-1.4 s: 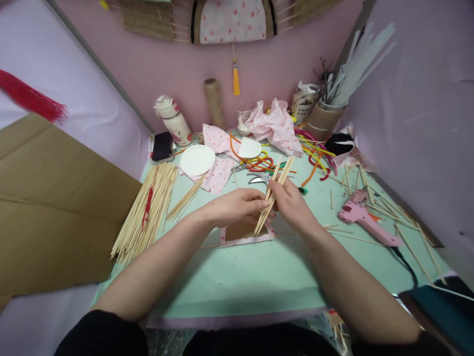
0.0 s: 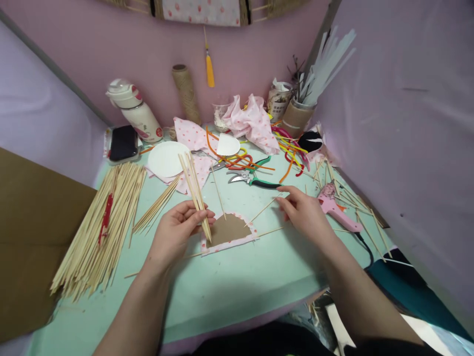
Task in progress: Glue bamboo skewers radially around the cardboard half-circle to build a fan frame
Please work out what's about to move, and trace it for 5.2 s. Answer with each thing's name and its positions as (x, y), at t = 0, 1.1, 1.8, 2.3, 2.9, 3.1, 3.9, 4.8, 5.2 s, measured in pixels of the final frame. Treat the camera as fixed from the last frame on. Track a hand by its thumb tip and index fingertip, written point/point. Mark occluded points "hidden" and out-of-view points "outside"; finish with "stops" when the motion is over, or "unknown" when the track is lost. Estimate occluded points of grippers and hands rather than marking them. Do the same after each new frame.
bunch of bamboo skewers: (196, 196) (196, 197) (197, 197) (199, 197) (200, 197) (199, 197) (247, 235) (217, 209) (219, 209)
single bamboo skewer: (265, 208) (271, 219) (272, 221) (272, 223) (272, 224) (272, 224) hidden (272, 224) (272, 224)
left hand: (211, 209)/(206, 210) (211, 211)/(206, 213) (213, 212)/(209, 213) (214, 212)/(209, 212) (214, 212)/(209, 212) (215, 212)/(209, 213) (259, 245)/(252, 246) (229, 218)/(224, 219) (230, 219)/(226, 220)
right hand: (277, 198)/(274, 192) (272, 216)/(264, 221) (272, 220)/(267, 223) (273, 221)/(269, 226) (271, 223)/(269, 224) (270, 223)/(269, 225) (260, 234)/(252, 236) (273, 210)/(270, 215) (275, 207)/(271, 211)

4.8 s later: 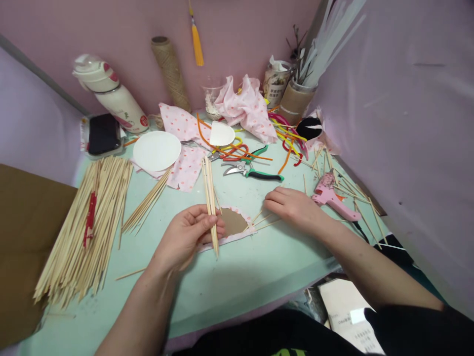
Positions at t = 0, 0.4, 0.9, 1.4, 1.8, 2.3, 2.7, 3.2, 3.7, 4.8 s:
right hand: (271, 203)/(268, 208) (273, 199)/(268, 203) (259, 213)/(258, 216) (259, 212)/(257, 214) (259, 212)/(256, 214) (258, 211)/(259, 214) (258, 212)/(260, 215) (278, 203)/(272, 206) (278, 208)/(277, 213) (331, 174)/(316, 176)

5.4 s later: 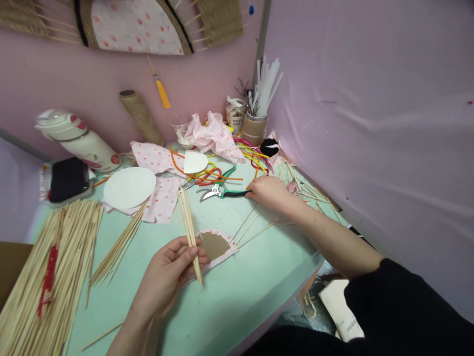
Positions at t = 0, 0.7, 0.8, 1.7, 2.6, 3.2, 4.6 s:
green-handled pruning shears: (222, 190) (215, 181) stops
right hand: (248, 194)/(255, 192) (246, 205)/(244, 206) (246, 212)/(244, 214) (243, 214)/(247, 217) (242, 214)/(245, 217) (263, 184)/(260, 189) (230, 206)/(233, 207)

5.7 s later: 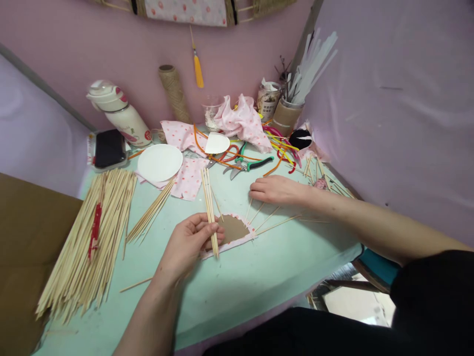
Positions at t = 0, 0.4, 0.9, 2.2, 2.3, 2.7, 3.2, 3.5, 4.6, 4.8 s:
bunch of bamboo skewers: (210, 213) (211, 213) (211, 213) (212, 212) (211, 211) (213, 214) (217, 219) (224, 230) (212, 218) (218, 222)
green-handled pruning shears: (244, 164) (244, 164) (244, 164) (245, 163) (244, 164) (245, 163) (232, 150) stops
left hand: (223, 222)/(218, 222) (224, 222)/(218, 221) (225, 223)/(219, 221) (226, 223)/(218, 222) (226, 222)/(218, 221) (228, 223)/(220, 222) (230, 227)/(224, 226) (236, 235)/(229, 236) (226, 224)/(219, 223) (233, 228)/(226, 227)
right hand: (256, 195)/(257, 196) (248, 206)/(250, 207) (246, 206)/(250, 209) (278, 166)/(274, 168) (279, 163)/(276, 166) (267, 157)/(268, 158) (243, 172)/(239, 174) (232, 221)/(228, 222) (219, 183)/(227, 189) (211, 221)/(227, 221)

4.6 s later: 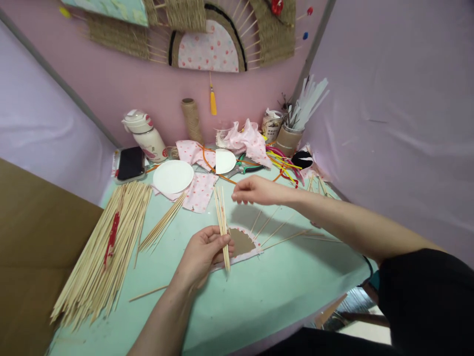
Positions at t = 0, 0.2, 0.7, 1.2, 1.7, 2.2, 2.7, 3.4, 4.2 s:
bunch of bamboo skewers: (223, 229) (229, 233) (209, 225) stops
single bamboo skewer: hidden (231, 221) (245, 204) (235, 205) (234, 205) (233, 204) (232, 213) stops
left hand: (236, 236)/(228, 236) (243, 239)/(235, 240) (222, 225)/(214, 227) stops
right hand: (230, 198)/(236, 203) (223, 232)/(237, 233) (232, 200)/(245, 205) (228, 201)/(234, 204) (233, 202)/(234, 206) (235, 200)/(235, 202) (230, 212)/(233, 215) stops

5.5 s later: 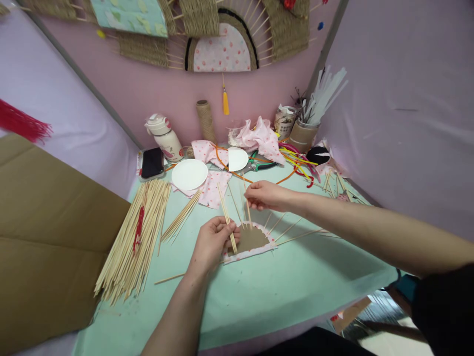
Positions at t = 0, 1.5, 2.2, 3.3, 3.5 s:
bunch of bamboo skewers: (228, 220) (227, 217) (227, 218) (238, 222) (229, 227)
single bamboo skewer: hidden hidden hidden (242, 210) (264, 180)
left hand: (242, 222)/(234, 225) (240, 220)/(232, 224) (240, 220)/(233, 225) (251, 230)/(243, 229) (242, 222)/(234, 222)
right hand: (243, 201)/(247, 200) (248, 205)/(247, 204) (248, 205)/(247, 205) (241, 213)/(246, 216) (260, 183)/(264, 181)

